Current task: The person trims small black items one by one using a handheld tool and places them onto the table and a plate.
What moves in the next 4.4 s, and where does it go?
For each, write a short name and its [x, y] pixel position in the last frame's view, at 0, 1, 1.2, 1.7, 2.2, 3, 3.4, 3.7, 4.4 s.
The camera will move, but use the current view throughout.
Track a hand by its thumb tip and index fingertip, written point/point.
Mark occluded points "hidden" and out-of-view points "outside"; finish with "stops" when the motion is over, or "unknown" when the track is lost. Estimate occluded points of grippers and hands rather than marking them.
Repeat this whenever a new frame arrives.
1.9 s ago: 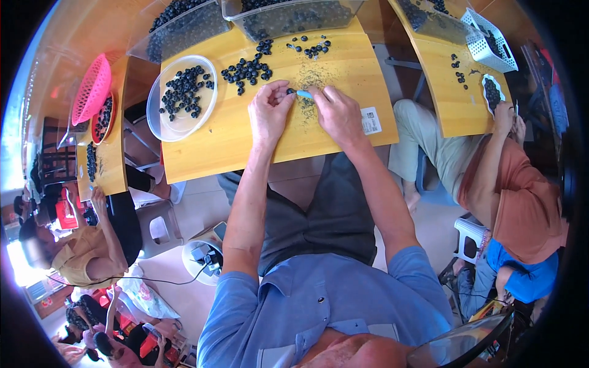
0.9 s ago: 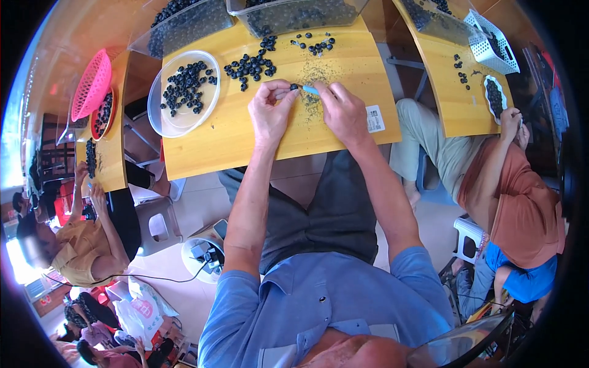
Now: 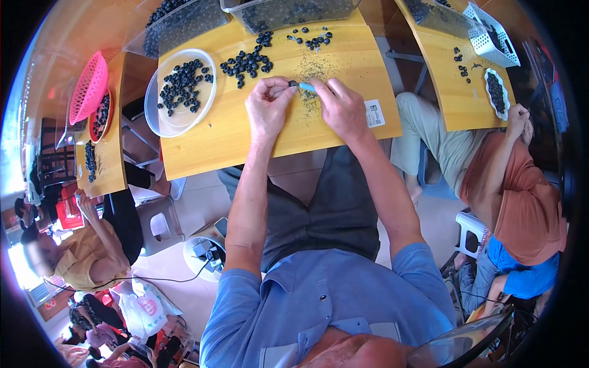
blue craft knife: [308, 87] [312, 81] [310, 81] [312, 80] [307, 88] [310, 82] [311, 81] [313, 80] [309, 76]
small black cap: [293, 84] [204, 85] hidden hidden hidden hidden hidden hidden hidden
small black cap: hidden hidden [230, 87] [287, 83] [289, 83] [292, 84] [214, 83] hidden hidden
left hand: [293, 88]/[286, 83] [210, 89]/[204, 83] [234, 90]/[227, 84] [287, 85]/[285, 78] [292, 87]/[283, 74] [294, 88]/[284, 74] [221, 86]/[213, 80] [157, 121]/[153, 121] unknown

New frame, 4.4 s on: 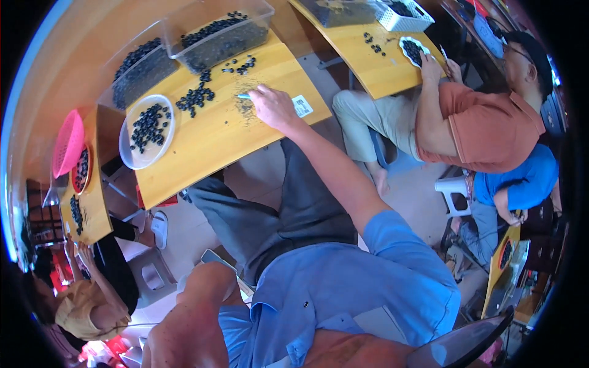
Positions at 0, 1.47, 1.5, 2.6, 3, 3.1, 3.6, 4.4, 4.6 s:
blue craft knife: [245, 97] [258, 96] [257, 95] [243, 102] [242, 101] [241, 102] [246, 98] [251, 96] [252, 97]

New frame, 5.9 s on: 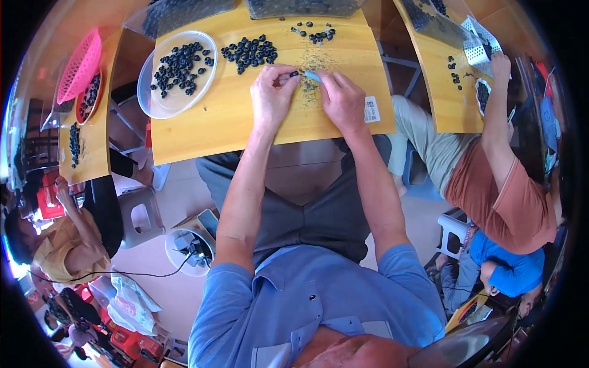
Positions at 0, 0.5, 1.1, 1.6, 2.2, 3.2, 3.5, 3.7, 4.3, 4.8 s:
left hand: [299, 78]/[293, 70] [298, 79]/[290, 64] [297, 79]/[294, 68] [300, 79]/[296, 72] [294, 78]/[287, 68] [297, 78]/[289, 67] [297, 79]/[289, 67] [296, 80]/[287, 67] [297, 79]/[287, 65] [257, 73]/[253, 68]

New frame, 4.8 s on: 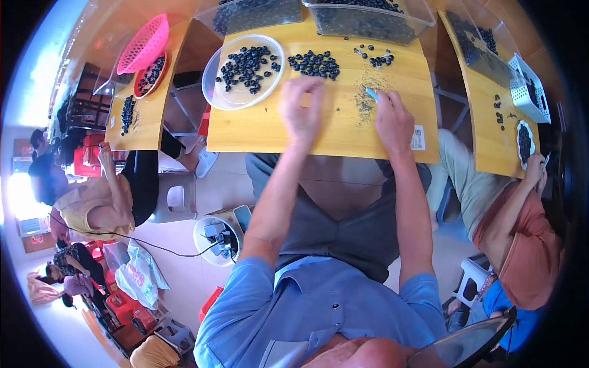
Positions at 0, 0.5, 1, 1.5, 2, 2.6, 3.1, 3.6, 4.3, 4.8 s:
small black cap: hidden hidden [314, 87] [346, 90] [350, 92] [352, 92] [349, 90] [349, 88] [346, 88] [350, 91]
left hand: [315, 85]/[313, 79] [301, 83]/[295, 74] [320, 92]/[315, 82] [348, 94]/[344, 84] [351, 97]/[347, 82] [355, 98]/[348, 81] [353, 95]/[348, 85] [352, 93]/[349, 86] [349, 92]/[342, 80] [351, 95]/[346, 82]

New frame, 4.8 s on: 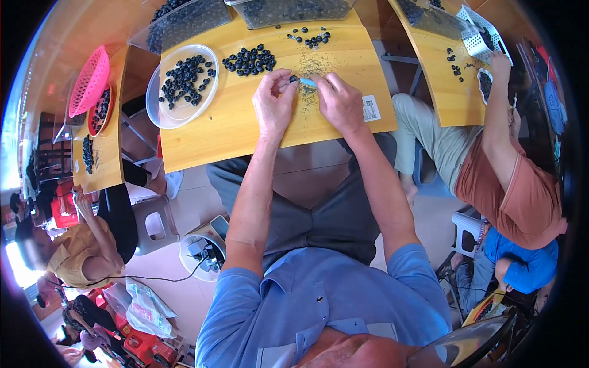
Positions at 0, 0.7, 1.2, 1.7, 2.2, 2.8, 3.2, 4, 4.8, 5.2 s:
small black cap: [294, 79] [262, 74] [210, 78] hidden hidden hidden hidden hidden hidden hidden
small black cap: hidden hidden hidden [269, 71] [282, 78] [289, 79] [291, 81] [292, 78] [288, 79] hidden
left hand: [295, 83]/[287, 71] [259, 80]/[254, 73] [214, 83]/[212, 71] [273, 75]/[265, 68] [284, 82]/[281, 74] [291, 83]/[285, 75] [293, 84]/[285, 73] [294, 83]/[284, 71] [292, 84]/[286, 73] [221, 83]/[217, 79]

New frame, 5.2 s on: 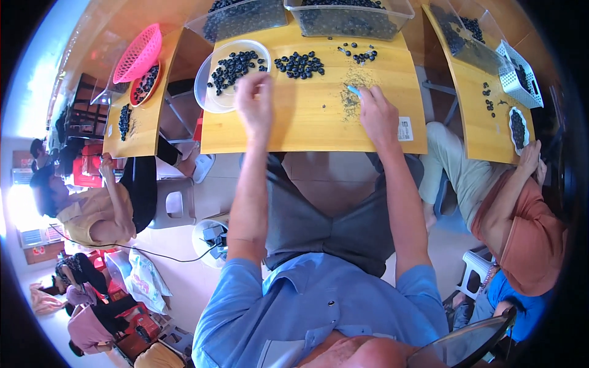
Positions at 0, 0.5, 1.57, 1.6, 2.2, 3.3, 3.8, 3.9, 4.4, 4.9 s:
small black cap: hidden hidden [311, 87] [311, 87] [316, 86] [335, 89] stops
left hand: [269, 80]/[267, 76] [305, 80]/[303, 71] [310, 90]/[307, 82] [311, 91]/[307, 83] [315, 86]/[312, 80] [336, 93]/[330, 82] stops

